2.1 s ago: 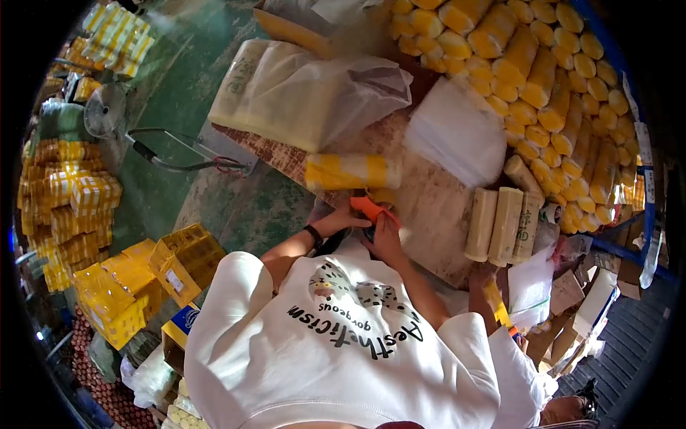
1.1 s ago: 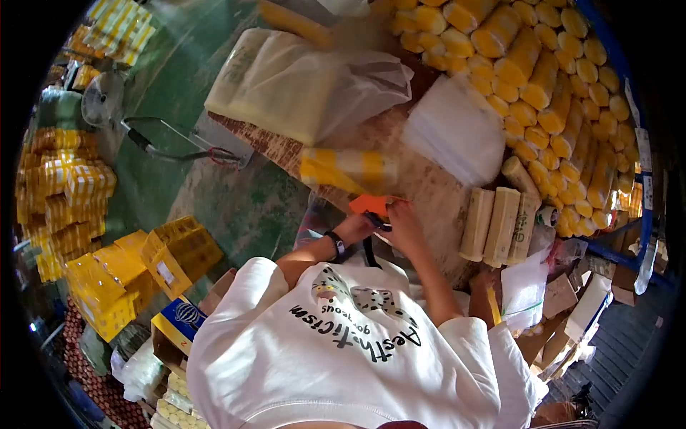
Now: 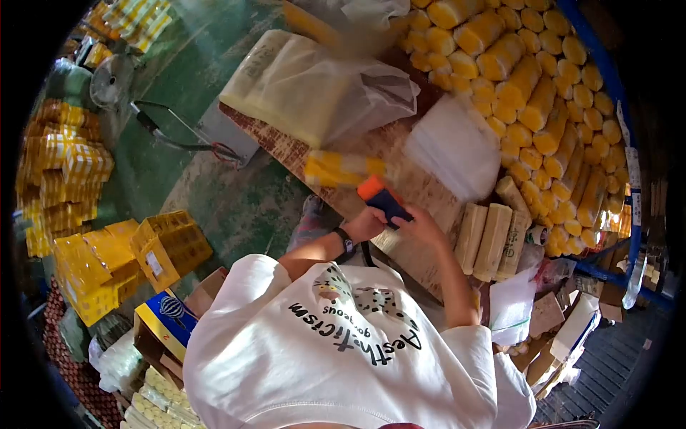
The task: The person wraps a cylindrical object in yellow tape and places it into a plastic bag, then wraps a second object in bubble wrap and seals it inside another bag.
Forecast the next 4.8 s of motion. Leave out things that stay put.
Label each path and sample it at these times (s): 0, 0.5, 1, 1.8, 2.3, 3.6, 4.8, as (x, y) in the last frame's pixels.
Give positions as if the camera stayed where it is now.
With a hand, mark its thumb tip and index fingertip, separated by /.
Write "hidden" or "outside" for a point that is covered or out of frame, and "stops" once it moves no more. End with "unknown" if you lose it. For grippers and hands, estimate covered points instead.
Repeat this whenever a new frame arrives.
orange and blue tape dispenser: (384, 201) (381, 196) (385, 180) (427, 181) (427, 177) (400, 181) (389, 190)
yellow-taped cylindrical package: (347, 169) (347, 169) (349, 172) (359, 171) (364, 170) (358, 165) (342, 157)
left hand: (382, 220)/(391, 213) (389, 223)/(396, 218) (323, 185)/(324, 151) (321, 180)/(325, 145) (333, 178)/(338, 147) (367, 190)/(371, 141) (347, 163)/(340, 127)
right hand: (391, 224)/(394, 209) (385, 215)/(395, 197) (397, 191)/(400, 173) (439, 187)/(436, 176) (435, 181)/(434, 172) (409, 195)/(409, 188) (388, 196)/(396, 193)

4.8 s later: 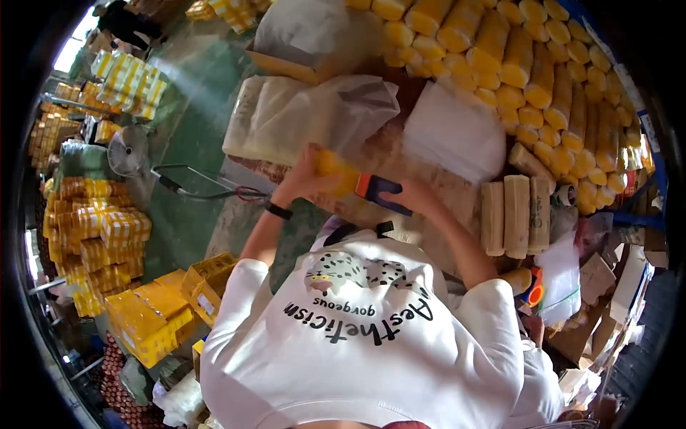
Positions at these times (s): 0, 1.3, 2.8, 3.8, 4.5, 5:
orange and blue tape dispenser: (383, 193) (443, 208) (345, 216) (436, 181) (447, 213) (447, 213)
yellow-taped cylindrical package: (334, 175) (377, 200) (321, 208) (323, 202) (311, 183) (515, 156)
left hand: (335, 179)/(322, 149) (370, 209)/(368, 184) (322, 231)/(308, 184) (310, 197)/(296, 181) (280, 177)/(285, 168) (284, 219)/(288, 221)
right hand: (381, 199)/(391, 194) (439, 211)/(442, 198) (347, 221)/(357, 212) (435, 191)/(438, 185) (314, 206)/(320, 163) (551, 145)/(555, 140)

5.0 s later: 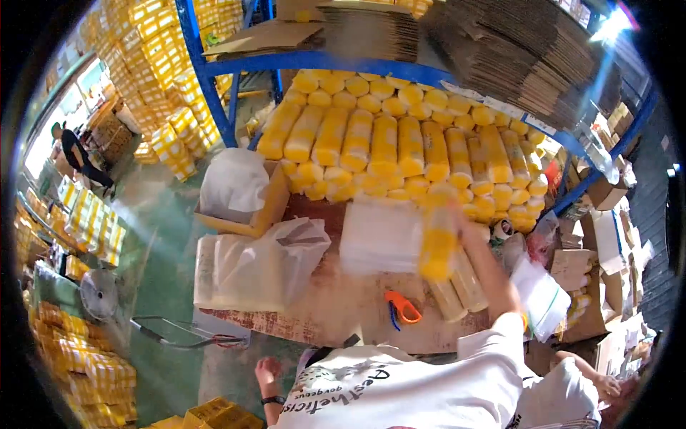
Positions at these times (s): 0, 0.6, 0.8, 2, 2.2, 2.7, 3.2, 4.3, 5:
yellow-taped cylindrical package: (438, 232) (474, 146) stops
pale cylindrical noodle pack: hidden hidden hidden (269, 292) (292, 306) (274, 313) (347, 321) (369, 306) (369, 306)
bubble wrap pouch: hidden hidden hidden hidden hidden hidden hidden (382, 232) (362, 231)
large translucent plastic bag of noodle packs: (257, 268) (257, 268) (257, 268) (253, 272) (250, 281) (256, 276) (260, 280) (251, 287) (251, 287)
left hand: (263, 356)/(267, 357) (301, 355)/(300, 353) (306, 343)/(304, 344) (269, 322)/(269, 315) (268, 319)/(263, 312) (261, 313)/(255, 311) (263, 314)/(250, 310) (302, 341)/(296, 332) (355, 336)/(342, 308)
right hand: (459, 208)/(463, 200) (445, 243)/(445, 240) (357, 343)/(358, 340) (314, 270)/(314, 265) (320, 295)/(321, 285) (307, 312)/(306, 300) (381, 325)/(378, 325) (399, 246)/(400, 239) (387, 259)/(372, 252)

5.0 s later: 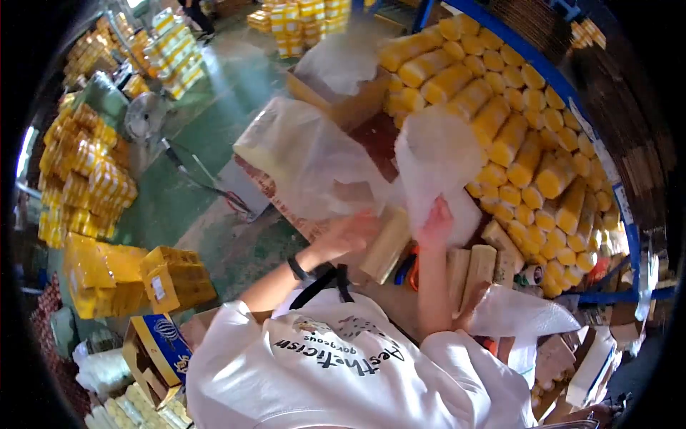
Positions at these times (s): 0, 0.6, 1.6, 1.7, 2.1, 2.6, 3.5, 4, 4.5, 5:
pale cylindrical noodle pack: (386, 246) (386, 246) (390, 243) (387, 246) (371, 273) (310, 278) (297, 273) (328, 274) (331, 243) (340, 252)
bubble wrap pouch: (437, 161) (322, 203) (243, 222) (256, 229) (304, 239) (318, 226) (318, 226) (326, 270) (335, 251) (347, 252)
left hand: (369, 246)/(374, 215) (274, 219)/(279, 224) (198, 239)/(192, 234) (221, 234)/(215, 229) (281, 205)/(276, 210) (288, 232)/(292, 220) (275, 250)/(280, 248) (298, 257)/(298, 270) (319, 215)/(318, 225) (335, 269)/(335, 256)
right hand: (442, 201)/(433, 186) (312, 233)/(319, 234) (377, 220)/(394, 208) (381, 223)/(398, 211) (376, 269)/(348, 264) (329, 244)/(319, 242) (321, 267)/(322, 267) (358, 272)/(356, 279) (355, 258)/(363, 256) (366, 220)/(370, 214)

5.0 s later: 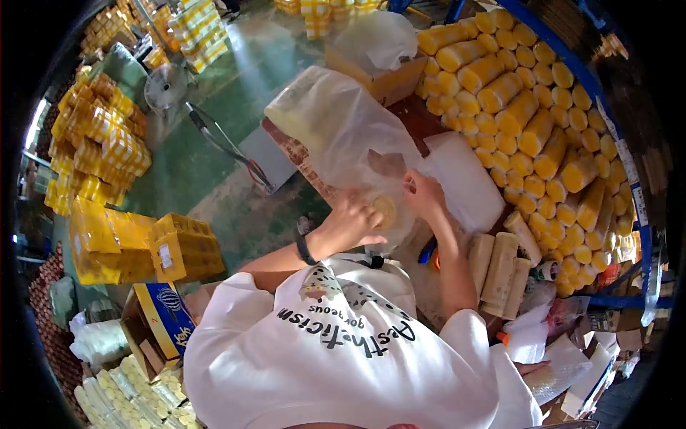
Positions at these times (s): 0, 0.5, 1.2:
pale cylindrical noodle pack: (379, 214) (376, 213) (380, 228)
left hand: (374, 232)/(375, 217) (356, 216)/(356, 214) (381, 211)/(374, 188)
right hand: (406, 186)/(410, 181) (425, 204)/(425, 193) (388, 201)/(388, 196)

